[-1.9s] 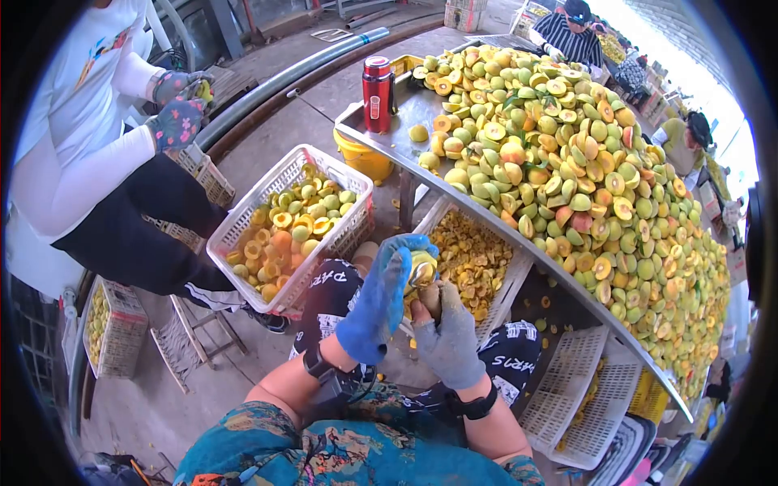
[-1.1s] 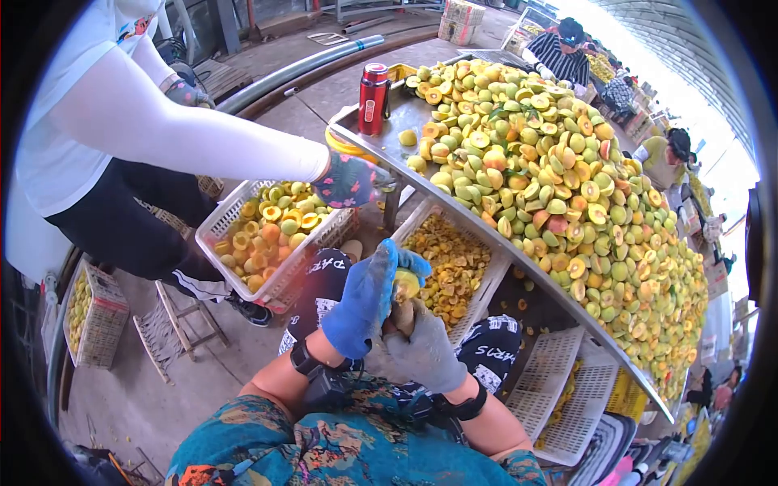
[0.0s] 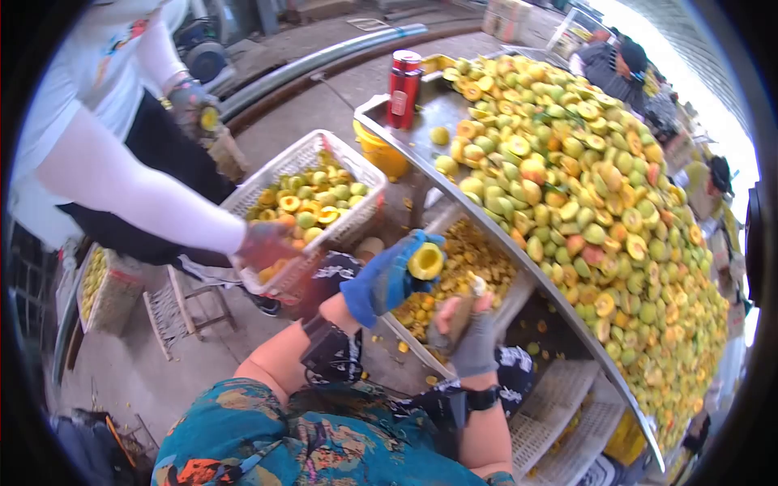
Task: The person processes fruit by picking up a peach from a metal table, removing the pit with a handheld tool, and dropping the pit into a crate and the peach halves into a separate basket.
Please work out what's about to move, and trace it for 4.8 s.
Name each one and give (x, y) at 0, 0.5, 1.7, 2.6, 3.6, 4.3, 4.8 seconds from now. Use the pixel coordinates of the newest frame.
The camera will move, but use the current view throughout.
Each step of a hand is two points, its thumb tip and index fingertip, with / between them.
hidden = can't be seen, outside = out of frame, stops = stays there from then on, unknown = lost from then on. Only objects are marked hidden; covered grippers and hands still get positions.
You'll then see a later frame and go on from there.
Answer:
wooden-handled pitting tool: (462, 315) (477, 279) (462, 277) (473, 280) (421, 326) (400, 355) (411, 355)
yellow-green peach half: (425, 261) (447, 225) (441, 264) hidden hidden hidden hidden
orange-yellow peach half: hidden hidden hidden (462, 150) (417, 298) (403, 339) (425, 340)
left hand: (416, 236)/(438, 244) (438, 204)/(447, 200) (437, 268)/(447, 248) (464, 164)/(458, 139) (400, 274)/(412, 266) (387, 286)/(423, 316) (443, 292)/(452, 324)
right hand: (492, 296)/(443, 321) (471, 277)/(457, 266) (454, 282)/(469, 270) (468, 280)/(471, 279) (404, 331)/(416, 317) (379, 364)/(389, 352) (404, 361)/(396, 371)

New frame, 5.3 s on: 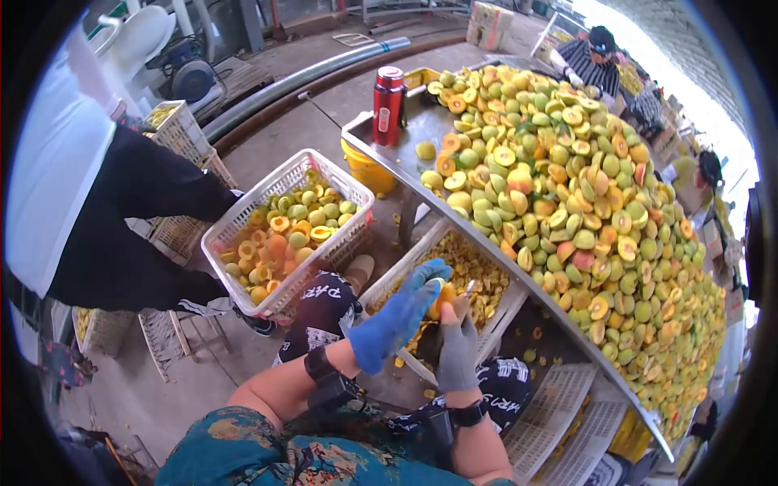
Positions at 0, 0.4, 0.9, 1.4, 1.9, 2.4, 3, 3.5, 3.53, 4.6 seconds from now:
wooden-handled pitting tool: (461, 307) (464, 295) (460, 287) (470, 300) (469, 292) (472, 296) (410, 349) (402, 359) (403, 360) (449, 332)
orange-yellow peach half: (441, 299) (429, 274) (440, 273) hidden hidden hidden hidden hidden hidden hidden
yellow-green peach half: (425, 151) (425, 151) (425, 151) (425, 151) (430, 151) (444, 184) (405, 327) (403, 330) (405, 330) (414, 296)
left hand: (432, 285)/(442, 268) (433, 267)/(439, 264) (441, 268)/(441, 254) (355, 189)/(350, 162) (427, 158)/(434, 142) (443, 191)/(451, 176) (393, 285)/(424, 301) (389, 288)/(417, 311) (389, 286)/(416, 311) (405, 277)/(431, 277)
right hand: (455, 307)/(440, 300) (464, 296)/(453, 292) (454, 295)/(460, 287) (467, 300)/(469, 300) (465, 294)/(465, 295) (467, 299)/(473, 292) (399, 358)/(413, 350) (385, 363)/(406, 356) (387, 362)/(406, 356) (472, 314)/(433, 330)

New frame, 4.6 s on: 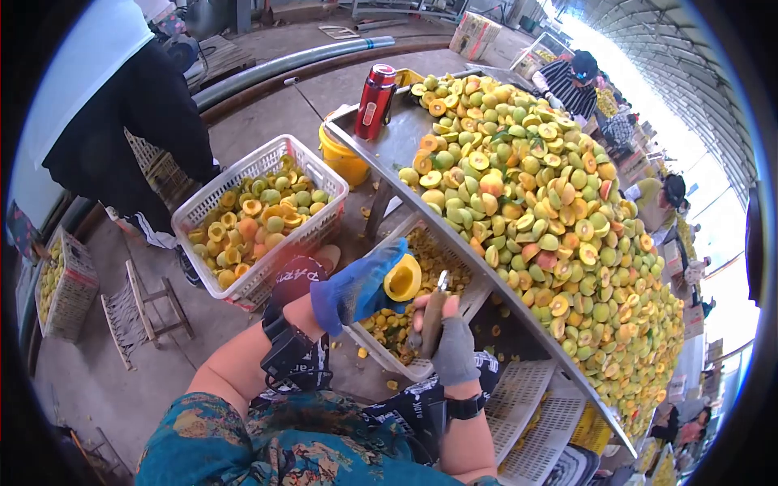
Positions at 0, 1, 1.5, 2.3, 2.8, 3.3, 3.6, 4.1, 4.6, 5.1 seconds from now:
wooden-handled pitting tool: (434, 313) (444, 285) (455, 281) (416, 319) (407, 351) (409, 367) (426, 368) (435, 348) (424, 306) (430, 301)
peach half with a green leaf: hidden hidden (431, 161) (416, 293) (418, 332) (426, 348) (440, 353) (400, 285) (403, 290) hidden
left hand: (397, 259)/(417, 262) (404, 171)/(398, 161) (431, 166)/(426, 156) (404, 272)/(405, 267) (412, 315)/(434, 297) (430, 308)/(442, 332) (457, 327)/(463, 346) (392, 256)/(413, 271) (404, 273)/(405, 271) (332, 202)/(322, 177)
right hand: (456, 297)/(418, 312) (442, 282)/(441, 286) (451, 281)/(452, 284) (398, 323)/(420, 313) (384, 355)/(406, 333) (392, 377)/(402, 375) (417, 372)/(406, 381) (450, 328)/(413, 335) (423, 308)/(416, 314) (429, 303)/(435, 308)

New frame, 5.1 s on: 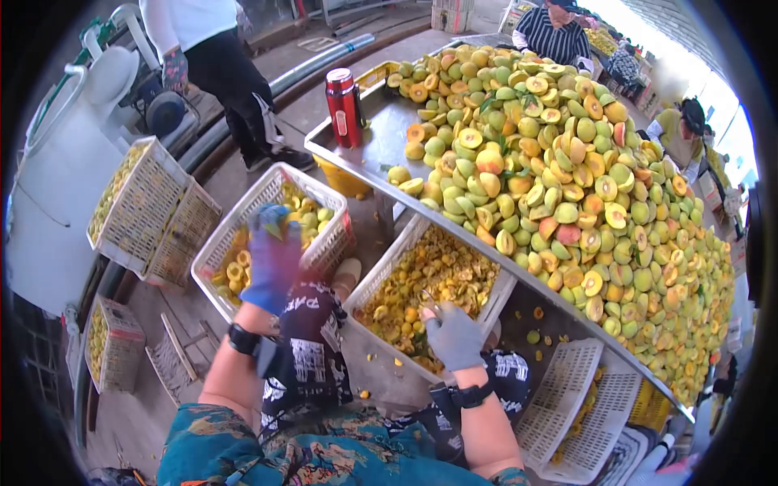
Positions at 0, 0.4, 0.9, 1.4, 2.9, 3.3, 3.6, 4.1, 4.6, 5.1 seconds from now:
wooden-handled pitting tool: (433, 310) (437, 303) (447, 293) (452, 302) (339, 366) (349, 368) (377, 389) (437, 342) (412, 337) (434, 318)
orange-yellow peach half: (415, 151) (415, 151) (401, 187) (371, 266) (328, 338) (352, 347) (396, 341) (385, 293) (379, 321) (323, 304)
left hand: (298, 234)/(281, 211) (397, 163)/(395, 145) (424, 164)/(422, 154) (372, 270)/(385, 244) (298, 309)/(343, 316) (335, 318)/(370, 340) (385, 305)/(416, 328) (385, 292)/(390, 273) (353, 303)/(376, 294) (310, 288)/(306, 277)
right hand: (430, 312)/(442, 315) (432, 305)/(443, 306) (440, 296)/(449, 295) (440, 306)/(449, 300) (321, 373)/(335, 363) (340, 376)/(346, 388) (383, 383)/(366, 393) (457, 323)/(425, 332) (404, 347)/(417, 347) (426, 321)/(439, 317)

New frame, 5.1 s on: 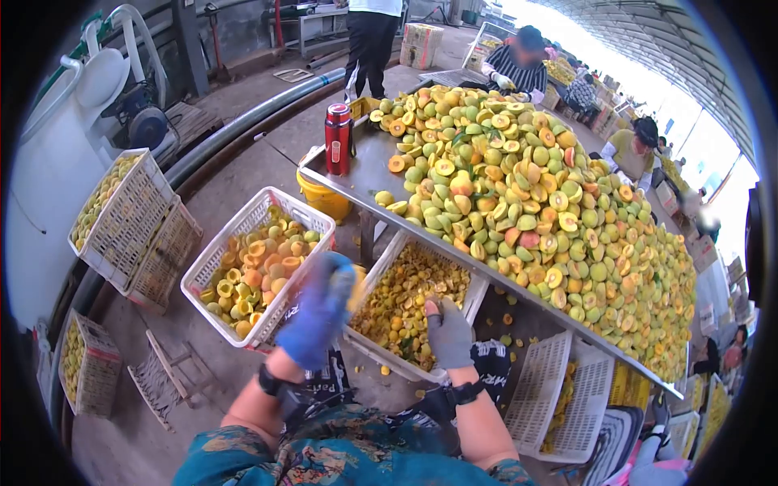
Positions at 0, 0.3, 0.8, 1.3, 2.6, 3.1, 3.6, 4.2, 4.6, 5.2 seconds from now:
wooden-handled pitting tool: (434, 304) (433, 302) (437, 293) (438, 300) (386, 342) (422, 334) (427, 303) (436, 296) (431, 295) (425, 283)
yellow-green peach half: (384, 198) (384, 198) (385, 193) (385, 187) (372, 320) (403, 291) (398, 301) hidden hidden hidden
orange-yellow peach half: (397, 208) (397, 208) (397, 208) (397, 208) (397, 208) (397, 208) (397, 208) (397, 208) (399, 206) (407, 260)
left hand: (348, 272)/(343, 264) (309, 207)/(308, 188) (392, 200)/(395, 196) (377, 171)/(392, 179) (351, 272)/(390, 313) (383, 258)/(416, 275) (394, 269)/(404, 288) (352, 201)/(353, 193) (398, 211)/(400, 197) (418, 268)/(412, 245)
right hand: (428, 305)/(436, 304) (430, 301)/(433, 307) (432, 291)/(436, 303) (430, 298)/(433, 301) (373, 353)/(392, 346) (432, 322)/(400, 336) (418, 311)/(426, 298) (432, 302)/(443, 295) (426, 299)/(435, 294) (419, 292)/(425, 286)

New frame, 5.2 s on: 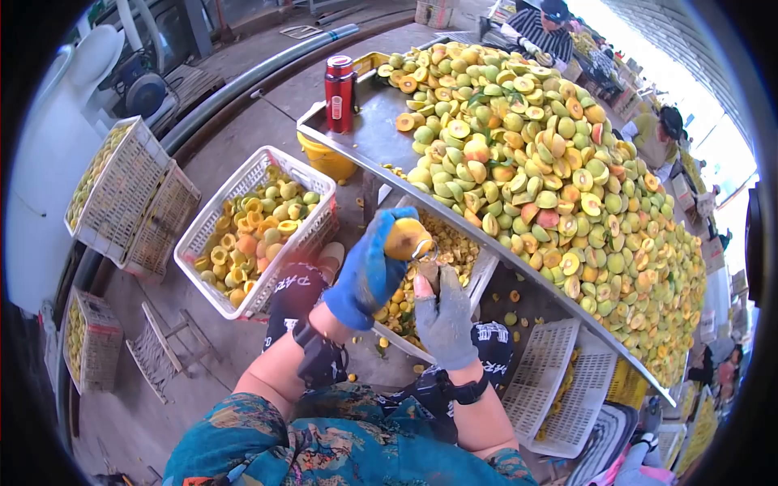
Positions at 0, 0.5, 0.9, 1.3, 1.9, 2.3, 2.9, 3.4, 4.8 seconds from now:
wooden-handled pitting tool: (427, 270) (397, 319) (405, 336) (406, 359) (437, 300) (434, 300) (426, 288) (443, 276) (398, 319)
orange-yellow peach half: (407, 239) (386, 296) (393, 312) (406, 339) (409, 290) (399, 289) (387, 280) hidden hidden
yellow peach half: hidden hidden hidden hidden (419, 177) (419, 177) (419, 177) (419, 177) (376, 294)
left hand: (420, 250)/(414, 221) (358, 280)/(391, 263) (372, 282)/(409, 289) (415, 304)/(429, 332) (379, 266)/(407, 258) (387, 268)/(404, 268) (378, 285)/(384, 256) (370, 169)/(366, 156) (344, 279)/(378, 256)
right hand: (419, 281)/(427, 272) (377, 326)/(396, 315) (388, 345)/(399, 335) (391, 362)/(395, 367) (419, 303)/(414, 298) (420, 312)/(427, 301) (418, 291)/(426, 284) (437, 278)/(445, 278) (376, 327)/(401, 314)

